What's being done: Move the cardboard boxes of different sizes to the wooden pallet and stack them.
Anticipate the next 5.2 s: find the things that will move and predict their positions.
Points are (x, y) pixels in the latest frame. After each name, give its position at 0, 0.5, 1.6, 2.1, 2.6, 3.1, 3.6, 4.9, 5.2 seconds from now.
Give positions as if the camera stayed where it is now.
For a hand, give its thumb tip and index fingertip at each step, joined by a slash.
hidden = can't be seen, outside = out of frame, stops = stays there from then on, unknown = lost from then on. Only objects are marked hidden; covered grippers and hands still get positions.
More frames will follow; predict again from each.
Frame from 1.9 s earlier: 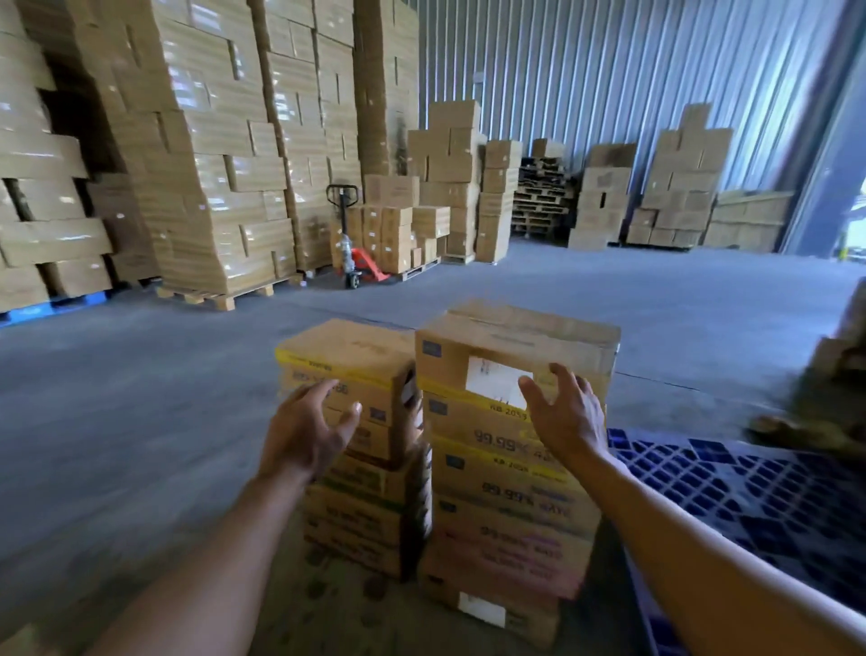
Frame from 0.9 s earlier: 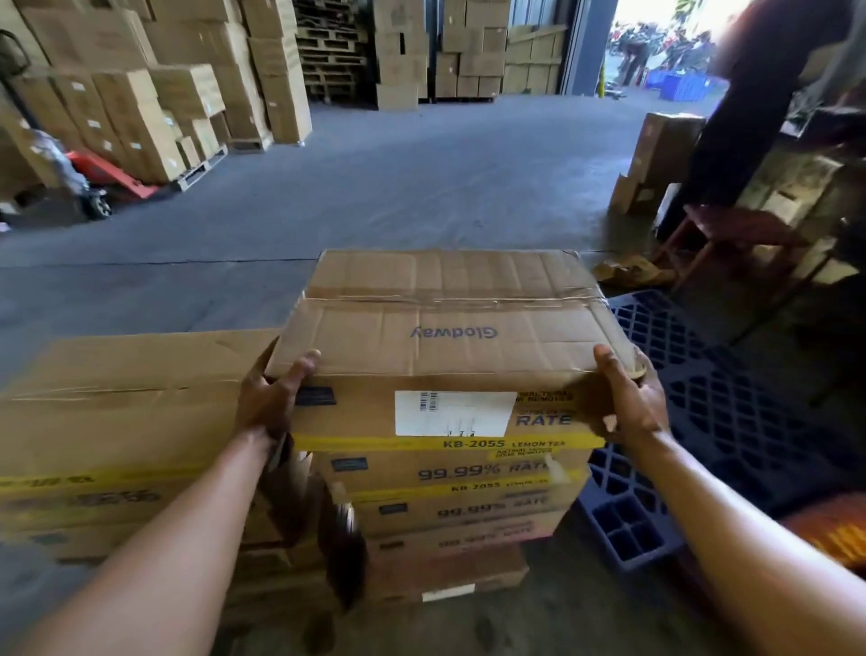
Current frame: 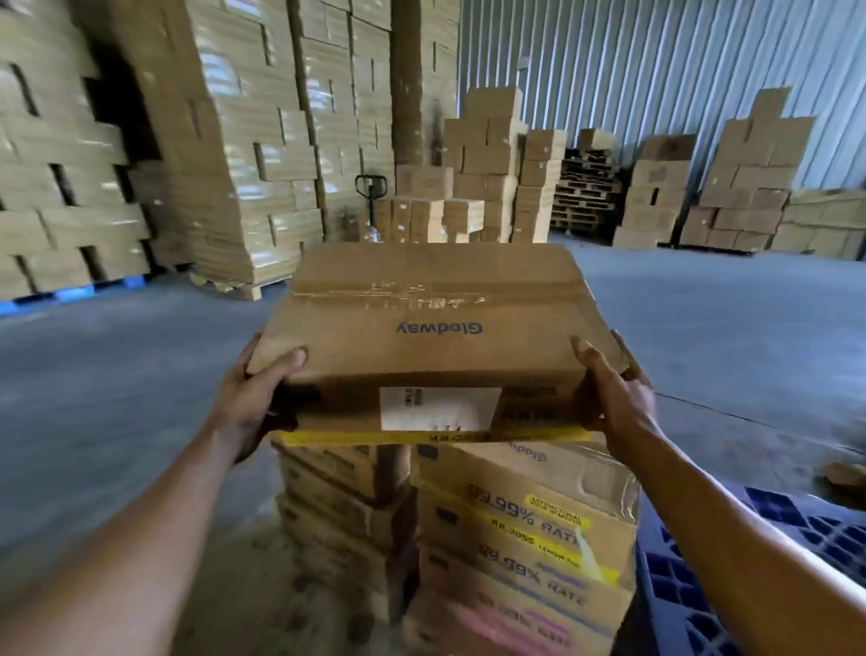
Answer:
Glodway cardboard box with yellow stripe and white label: (441, 338) (52, 491) outside outside outside outside outside hidden hidden
left hand: (303, 352)/(285, 332) outside outside outside outside outside outside (274, 454)/(264, 431) (400, 450)/(388, 431)
right hand: (578, 342)/(597, 342) (299, 398)/(323, 373) outside outside/(15, 586) (2, 651)/(42, 615) outside/(40, 620) outside/(31, 632) (480, 482)/(522, 465) (583, 493)/(616, 482)

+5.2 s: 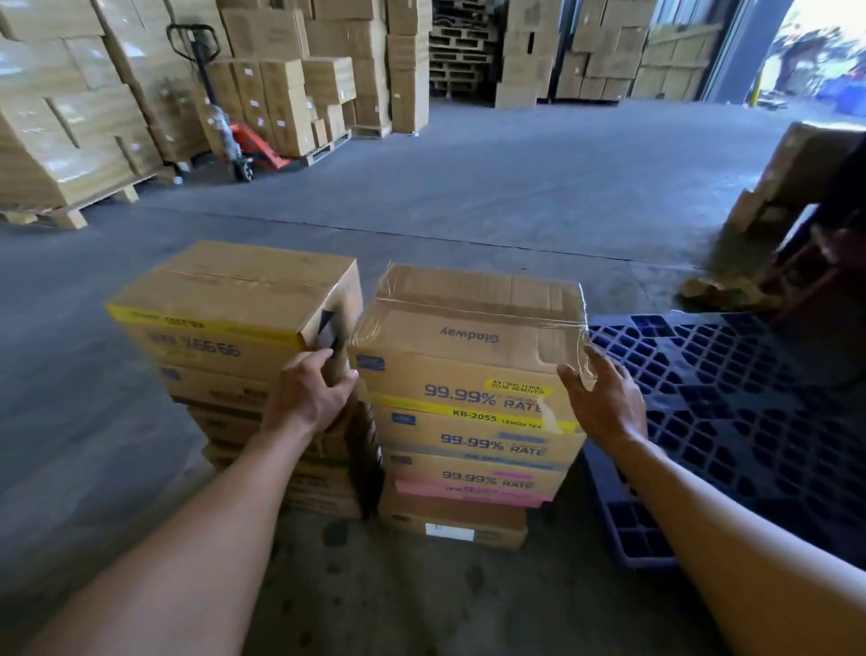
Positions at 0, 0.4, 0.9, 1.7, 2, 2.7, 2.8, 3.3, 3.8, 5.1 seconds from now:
Glodway cardboard box with yellow stripe: (471, 345) (471, 345) (471, 325) (467, 316) (422, 366) hidden hidden hidden hidden hidden
left hand: (354, 372)/(330, 354) (394, 348)/(365, 336) (390, 316)/(367, 330) (377, 339)/(336, 341) (307, 468)/(217, 462) unknown
right hand: (562, 364)/(588, 345) (570, 360)/(598, 352) (563, 333)/(585, 340) (580, 301)/(584, 292) (560, 317)/(553, 302) unknown

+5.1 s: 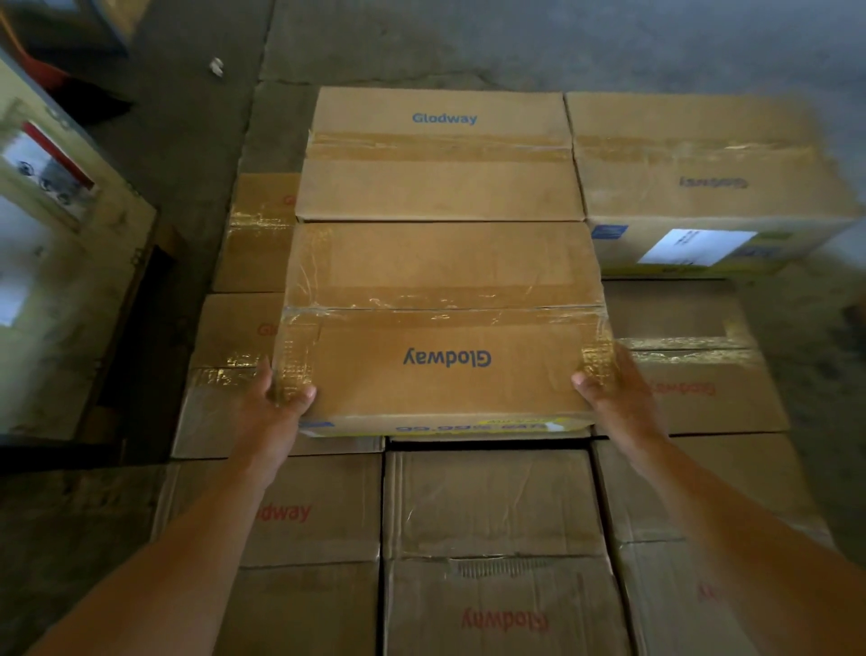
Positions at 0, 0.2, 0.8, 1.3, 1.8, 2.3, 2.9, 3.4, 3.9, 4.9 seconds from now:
Glodway cardboard box with yellow stripe: (444, 329) (466, 330) stops
left hand: (314, 385)/(270, 353) (316, 367)/(290, 340) unknown
right hand: (573, 374)/(595, 347) (617, 353)/(646, 319) unknown

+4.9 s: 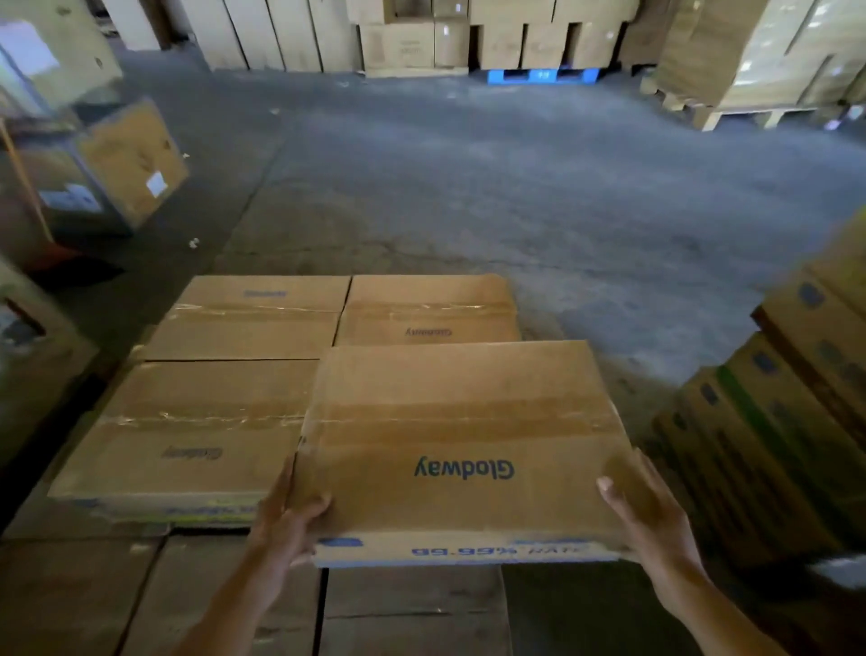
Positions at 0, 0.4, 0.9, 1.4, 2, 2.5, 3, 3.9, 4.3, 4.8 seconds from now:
Glodway cardboard box with blue stripe: (467, 453) (439, 431) (427, 424) (432, 450) stops
left hand: (331, 491)/(289, 456) (339, 464)/(308, 438) (340, 464)/(309, 444) (348, 461)/(322, 438) outside/(706, 577) unknown
right hand: (604, 471)/(628, 447) (528, 447)/(564, 422) (513, 448)/(541, 434) (526, 446)/(558, 429) outside unknown

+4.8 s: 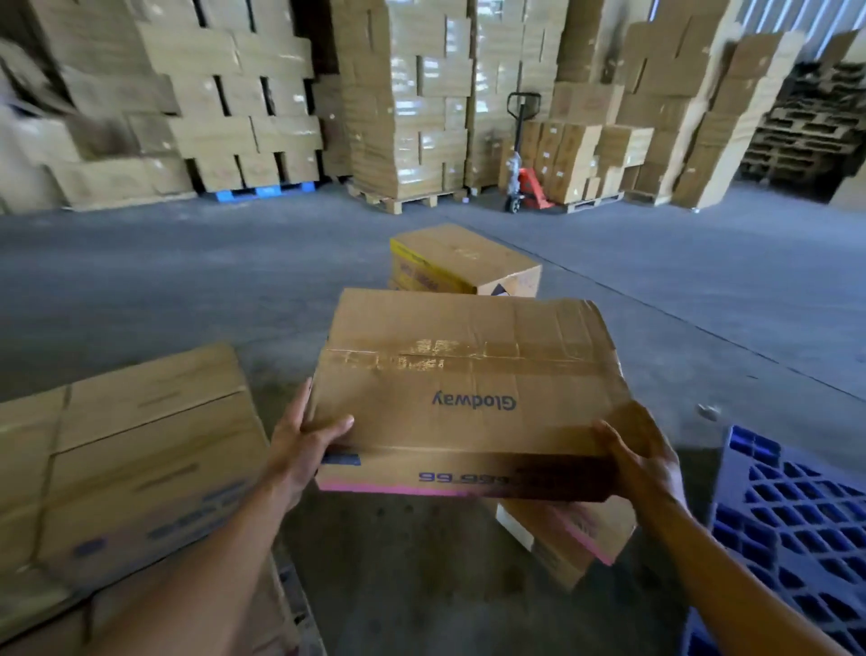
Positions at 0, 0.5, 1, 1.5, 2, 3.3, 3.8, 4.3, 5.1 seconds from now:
Glodway cardboard box with pink stripe: (470, 392) (1, 541) outside outside outside outside stops
left hand: (352, 420)/(313, 379) outside outside outside outside outside outside outside (454, 392)/(448, 365)
right hand: (594, 422)/(633, 405) (208, 520)/(274, 464) outside outside outside outside outside outside (620, 464)/(641, 457)

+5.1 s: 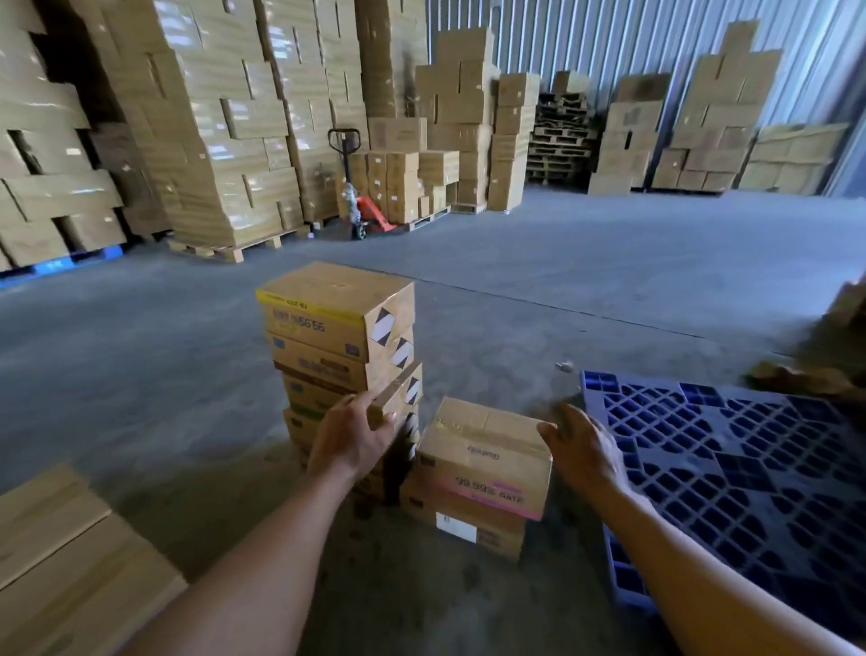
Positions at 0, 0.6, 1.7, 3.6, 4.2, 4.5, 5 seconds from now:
Glodway cardboard box with pink stripe: (484, 454) (484, 454) (485, 449) outside outside outside outside
left hand: (395, 412)/(379, 390) (471, 377)/(461, 371) (440, 421)/(428, 426) outside outside outside outside
right hand: (541, 421)/(551, 411) (538, 394)/(556, 394) (531, 450)/(553, 462) (333, 548)/(353, 506) outside/(250, 621) outside/(246, 628) outside/(251, 633)

